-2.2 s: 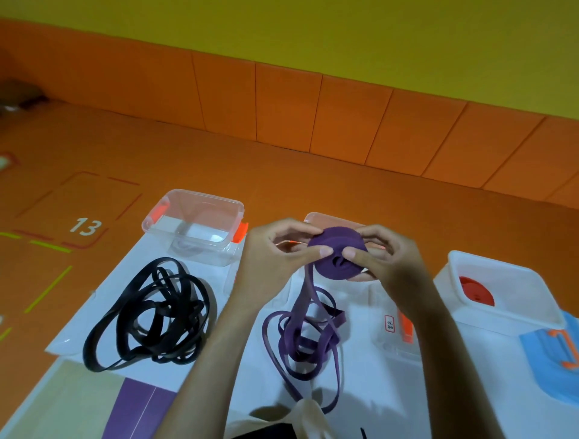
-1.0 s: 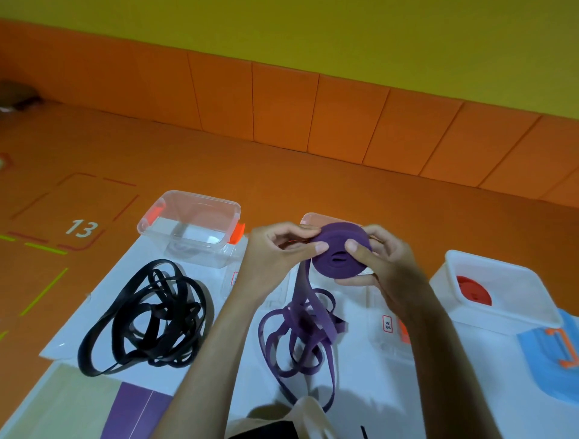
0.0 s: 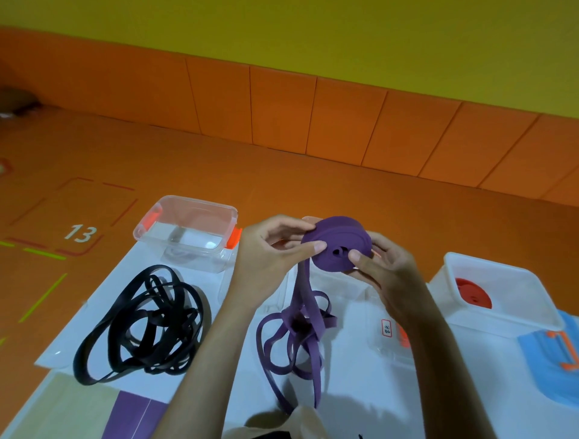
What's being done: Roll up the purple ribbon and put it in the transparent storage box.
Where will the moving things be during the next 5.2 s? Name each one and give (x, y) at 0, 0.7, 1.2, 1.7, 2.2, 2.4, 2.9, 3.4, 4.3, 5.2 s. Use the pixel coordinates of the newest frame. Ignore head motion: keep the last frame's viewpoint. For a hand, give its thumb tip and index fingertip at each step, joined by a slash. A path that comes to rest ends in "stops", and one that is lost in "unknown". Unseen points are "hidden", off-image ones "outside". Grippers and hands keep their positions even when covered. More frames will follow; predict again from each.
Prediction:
purple ribbon: (337, 245) (334, 257) (340, 248) (340, 244) (345, 244) (336, 250) (320, 247) (332, 267) (358, 280) (365, 274)
purple ribbon: (289, 358) (289, 358) (289, 358) (289, 358) (289, 358) (289, 358) (289, 358) (289, 358) (291, 349) (290, 330)
left hand: (323, 246)/(314, 229) (324, 252)/(316, 237) (325, 247)/(323, 223) (318, 247)/(315, 223) (322, 241)/(321, 223) (314, 247)/(315, 227) (298, 246)/(299, 221) (314, 264)/(305, 237) (289, 313)/(290, 317) (294, 311)/(297, 300)
right hand: (350, 251)/(348, 231) (350, 258)/(345, 245) (353, 242)/(351, 238) (347, 249)/(349, 235) (347, 236)/(345, 232) (341, 242)/(334, 232) (337, 230)/(323, 225) (329, 255)/(331, 234) (356, 263)/(365, 246) (354, 261)/(363, 241)

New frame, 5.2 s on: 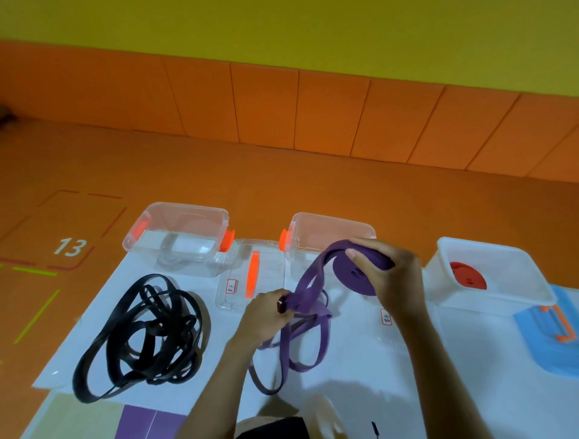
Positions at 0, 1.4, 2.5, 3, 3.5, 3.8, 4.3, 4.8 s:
purple ribbon: (360, 268) (360, 280) (369, 293) (362, 298) (359, 294) (356, 302) (360, 313) (373, 297)
purple ribbon: (289, 330) (275, 337) (279, 343) (267, 324) (254, 310) (251, 312) (265, 321) (290, 354)
left hand: (293, 309)/(295, 298) (272, 352)/(271, 323) (309, 324)/(306, 318) (289, 285)/(288, 281) (263, 269)/(265, 263) (258, 262)/(264, 255) (282, 271)/(282, 267) (302, 319)/(298, 316)
right hand: (348, 256)/(355, 235) (350, 269)/(353, 251) (357, 281)/(357, 266) (353, 286)/(354, 272) (351, 284)/(355, 271) (348, 289)/(349, 281) (353, 298)/(351, 287) (366, 284)/(366, 268)

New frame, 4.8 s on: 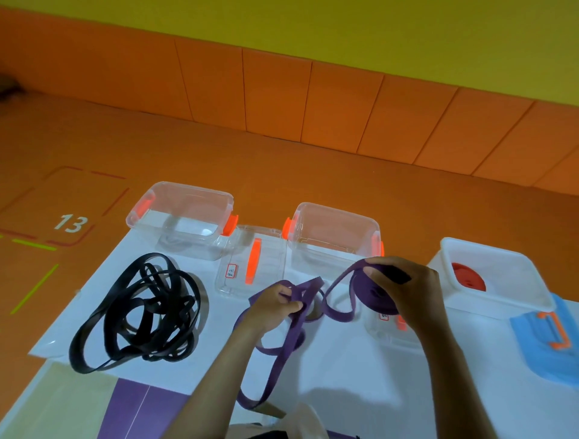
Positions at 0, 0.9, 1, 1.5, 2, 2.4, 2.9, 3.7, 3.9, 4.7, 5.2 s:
purple ribbon: (375, 288) (352, 276) (348, 271) (340, 266) (339, 266) (339, 254) (342, 268) (357, 279) (367, 286) (431, 385) (390, 390)
left hand: (301, 306)/(298, 303) (333, 269)/(328, 256) (331, 262)/(326, 248) (321, 261)/(319, 246) (322, 254)/(316, 243) (318, 251)/(318, 233) (326, 253)/(317, 248) (335, 267)/(330, 258) (343, 277)/(345, 257) (407, 354)/(400, 338) (355, 373)/(342, 352)
right hand: (370, 274)/(371, 258) (335, 261)/(348, 240) (336, 251)/(350, 235) (347, 243)/(348, 236) (343, 254)/(351, 241) (347, 242)/(362, 230) (337, 259)/(348, 236) (361, 263)/(368, 246) (370, 272)/(384, 261) (428, 367)/(443, 345) (390, 372)/(408, 350)

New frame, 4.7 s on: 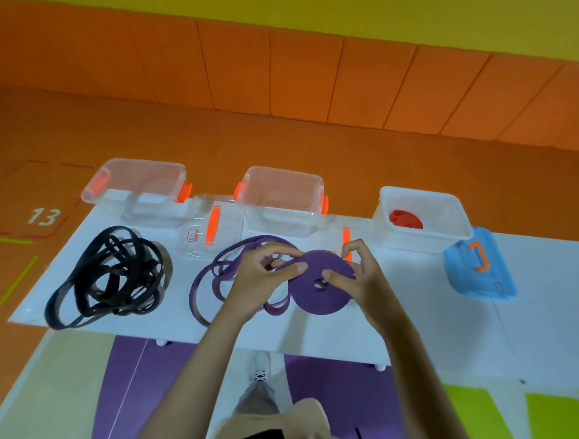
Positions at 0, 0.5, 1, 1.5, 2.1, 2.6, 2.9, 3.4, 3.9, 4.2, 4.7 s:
purple ribbon: (321, 282) (285, 286) (229, 257) (232, 216) (279, 182) (286, 204) (280, 212) stops
left hand: (304, 262)/(300, 251) (258, 278)/(249, 264) (207, 243)/(195, 239) (209, 206)/(202, 206) (265, 173)/(261, 165) (276, 197)/(274, 193) (274, 203)/(272, 200) (274, 200)/(270, 201) (261, 208)/(261, 207) (259, 208)/(263, 209) (227, 245)/(231, 240)
right hand: (322, 271)/(335, 254) (287, 275)/(302, 258) (236, 247)/(246, 234) (238, 209)/(250, 201) (286, 183)/(294, 183) (287, 201)/(298, 203) (283, 212)/(290, 217) (286, 211)/(292, 212) (288, 219)/(287, 211) (293, 223)/(288, 215) (281, 252)/(278, 248)

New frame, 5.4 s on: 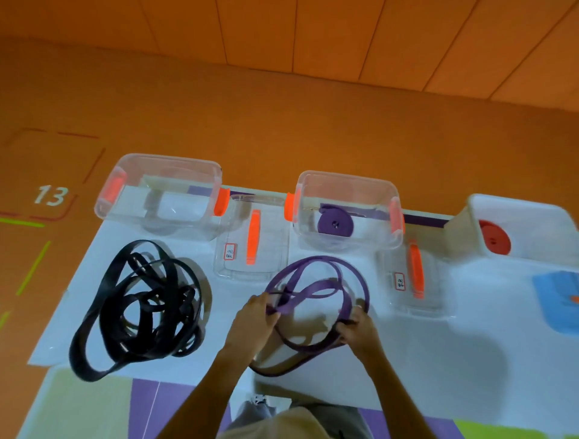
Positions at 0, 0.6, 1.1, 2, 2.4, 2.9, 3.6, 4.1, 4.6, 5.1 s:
purple ribbon: (309, 306) (306, 298) (308, 299) (343, 299) (328, 289) (316, 296) (326, 262) (347, 218) (350, 233) (351, 239)
left hand: (279, 308)/(274, 300) (353, 358)/(346, 315) (368, 348)/(362, 322) (417, 336)/(415, 320) (390, 320)/(385, 309) (320, 299)/(330, 284) (323, 281)/(312, 262) (359, 233)/(355, 202) (401, 264)/(382, 235) (405, 264)/(401, 240)
right hand: (336, 324)/(336, 320) (343, 354)/(346, 353) (363, 344)/(388, 328) (440, 318)/(439, 314) (382, 303)/(369, 313) (330, 293)/(321, 300) (326, 272)/(337, 260) (393, 217)/(400, 201) (392, 244)/(403, 232) (402, 270)/(399, 267)

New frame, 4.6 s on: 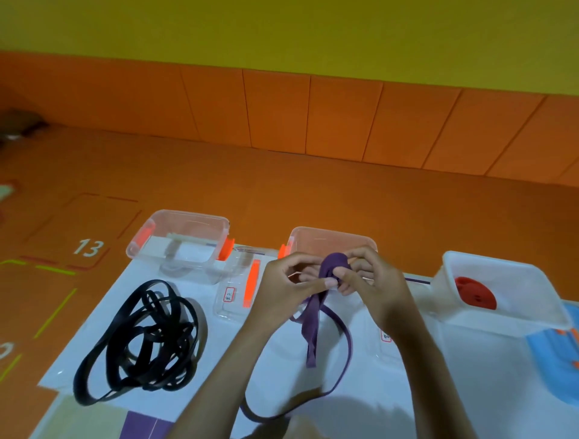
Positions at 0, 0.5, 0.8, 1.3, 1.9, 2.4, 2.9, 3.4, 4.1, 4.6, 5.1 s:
purple ribbon: (327, 276) (337, 286) (355, 290) (355, 287) (373, 282) (369, 287) (364, 291) (356, 365) (305, 328) (299, 287) (310, 274)
left hand: (336, 282)/(327, 262) (344, 286)/(340, 266) (355, 291)/(353, 275) (350, 286)/(350, 275) (369, 287)/(375, 268) (365, 290)/(363, 262) (329, 311)/(334, 308) (299, 355)/(294, 329) (294, 332)/(296, 310) (289, 290)/(289, 274) (303, 272)/(301, 261)
right hand: (333, 269)/(339, 259) (344, 292)/(344, 290) (356, 299)/(353, 293) (347, 298)/(347, 291) (375, 290)/(377, 280) (372, 279)/(375, 273) (378, 288)/(380, 280) (370, 364)/(370, 338) (310, 318)/(311, 311) (302, 290)/(305, 281) (308, 284)/(317, 271)

